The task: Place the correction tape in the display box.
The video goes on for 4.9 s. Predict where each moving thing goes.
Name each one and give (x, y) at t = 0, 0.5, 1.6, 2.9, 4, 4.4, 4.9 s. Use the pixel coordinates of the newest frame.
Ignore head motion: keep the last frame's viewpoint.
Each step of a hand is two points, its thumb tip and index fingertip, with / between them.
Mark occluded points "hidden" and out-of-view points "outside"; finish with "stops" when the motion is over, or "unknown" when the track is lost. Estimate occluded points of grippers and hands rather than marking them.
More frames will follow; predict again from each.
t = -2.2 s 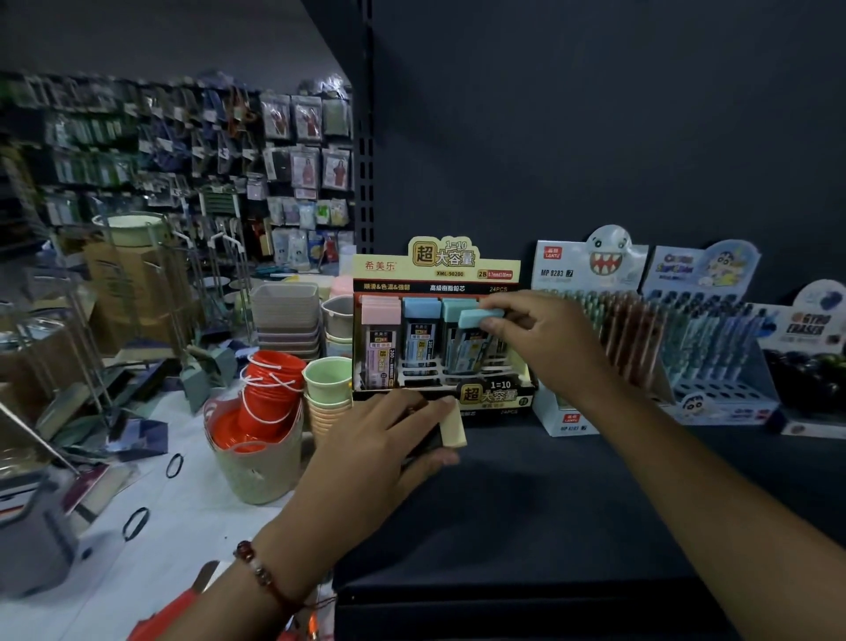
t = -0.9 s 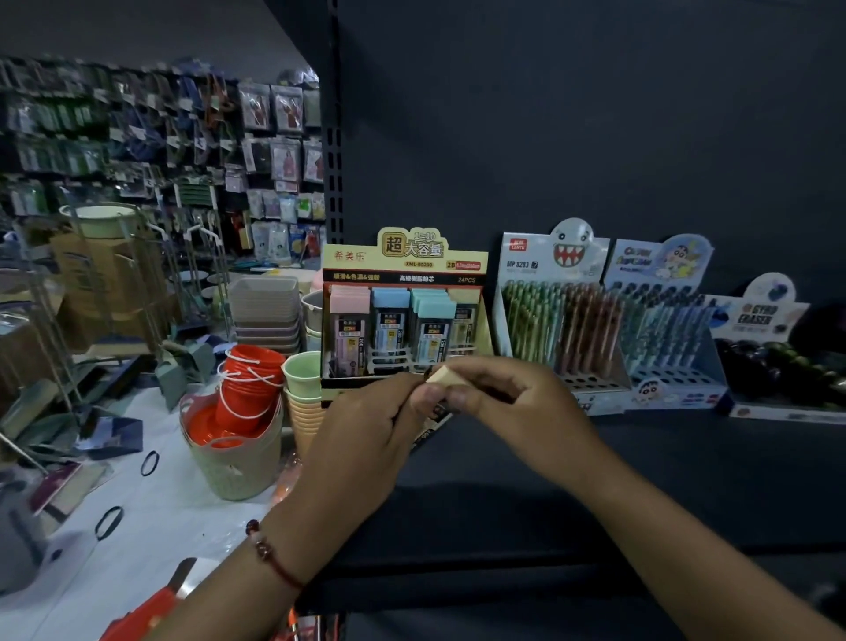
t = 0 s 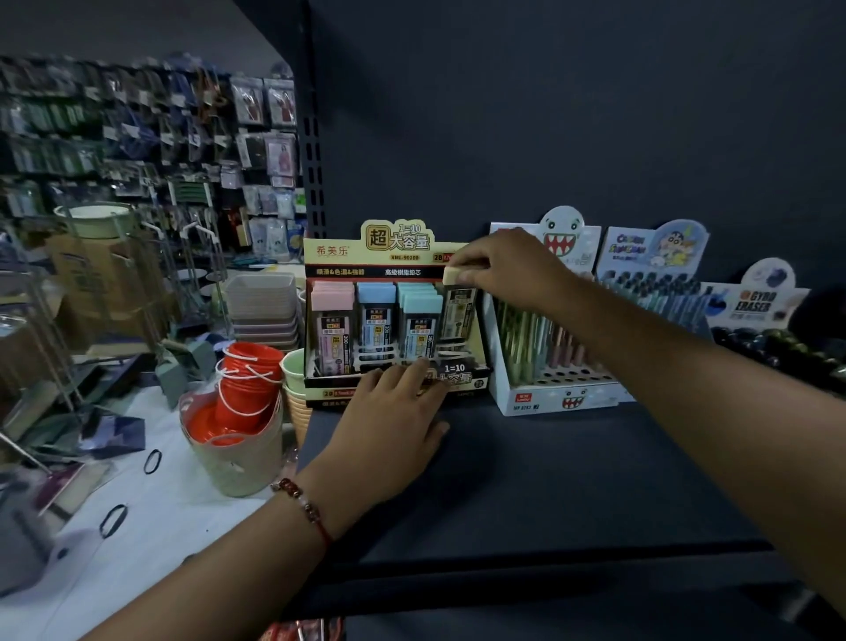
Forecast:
yellow-capped stationery case: hidden hidden hidden outside hidden hidden (678, 599)
right hand: (456, 275)/(448, 261) (437, 290)/(444, 286) unknown

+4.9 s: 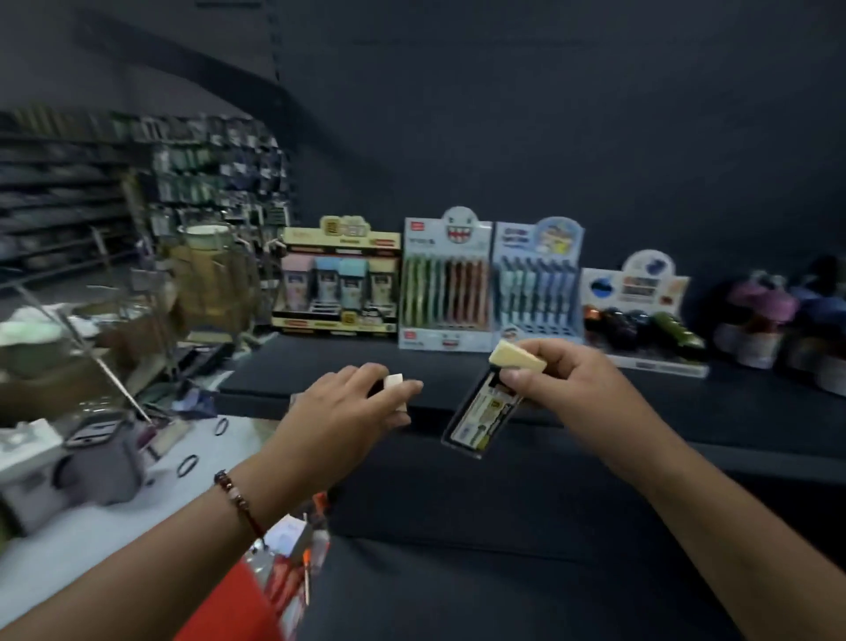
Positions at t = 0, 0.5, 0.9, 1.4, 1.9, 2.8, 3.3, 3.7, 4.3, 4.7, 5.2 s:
yellow-capped stationery case: (490, 400) (388, 253) (360, 252) (357, 265) (356, 266) (359, 274) (326, 255) (326, 255) hidden hidden hidden
yellow-capped stationery case: (383, 394) (338, 336) (347, 337) (354, 331) (354, 330) (352, 323) (351, 319) (353, 325) (374, 277) (377, 285) (387, 288)
left hand: (401, 413)/(409, 385) (345, 339)/(352, 322) (355, 332)/(362, 317) (356, 328)/(365, 314) (354, 325)/(365, 312) (354, 325)/(366, 311) (343, 305)/(351, 300) (335, 273)/(341, 304) (358, 339)/(356, 304) (358, 339)/(355, 304) (353, 334)/(351, 299)
right hand: (502, 371)/(494, 367) (422, 246)/(420, 234) (380, 249)/(371, 236) (376, 260)/(373, 249) (376, 258)/(372, 248) (371, 263)/(373, 259) (356, 279)/(345, 256) (346, 294)/(335, 269) (372, 255)/(360, 250) (375, 264)/(370, 258) (373, 274)/(369, 252)

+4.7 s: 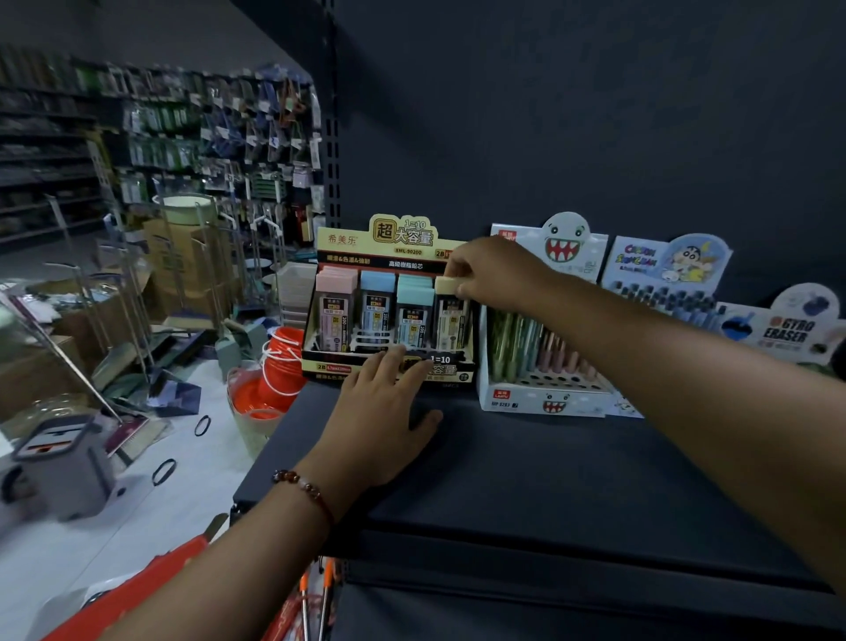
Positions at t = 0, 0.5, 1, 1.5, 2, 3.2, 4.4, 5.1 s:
left hand: (441, 406)/(432, 350) (434, 399)/(427, 343) (409, 387)/(405, 337) (430, 370)/(420, 347) (521, 392)/(499, 356) (699, 438)/(684, 381) (696, 427)/(687, 377) (695, 427)/(686, 378)
right hand: (457, 290)/(448, 280) (465, 311)/(456, 275) (539, 410)/(551, 370) (557, 397)/(554, 371) (628, 407)/(644, 386) (776, 453)/(779, 411) (819, 398)/(805, 382) (816, 413)/(809, 378)

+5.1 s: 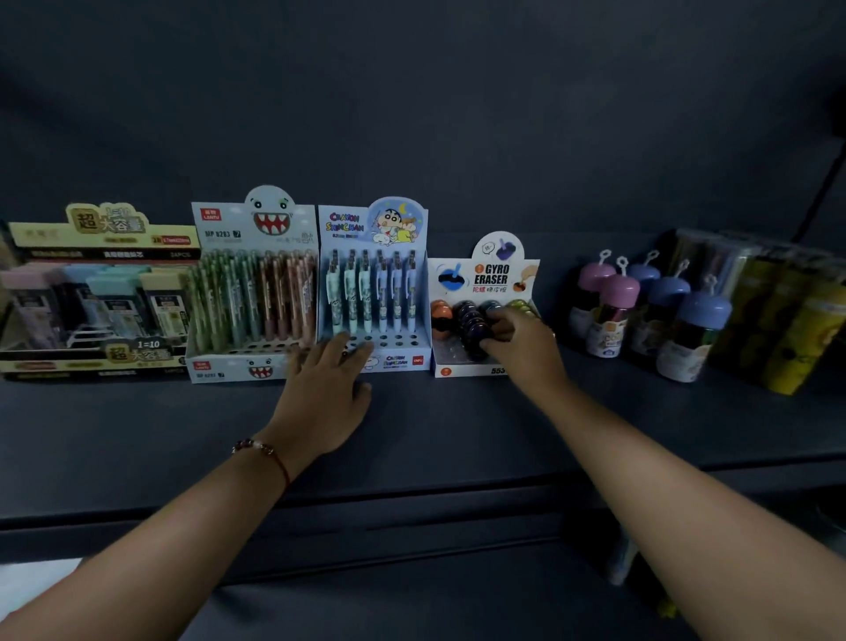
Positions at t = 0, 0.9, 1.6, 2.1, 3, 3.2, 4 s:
yellow and black gyro eraser: hidden (564, 383) (705, 357) (698, 359) (574, 417) (563, 414) (553, 331)
left hand: (368, 375)/(370, 332) (513, 366)/(518, 350) (631, 320)/(635, 270) (631, 324)/(638, 265) (500, 542)/(509, 489) (522, 466)/(512, 424) (554, 331)/(549, 328)
right hand: (485, 345)/(486, 316) (554, 391)/(557, 352) (679, 357)/(697, 356) (682, 362)/(691, 350) (638, 563)/(637, 515) (552, 421)/(561, 380) (559, 328)/(555, 324)

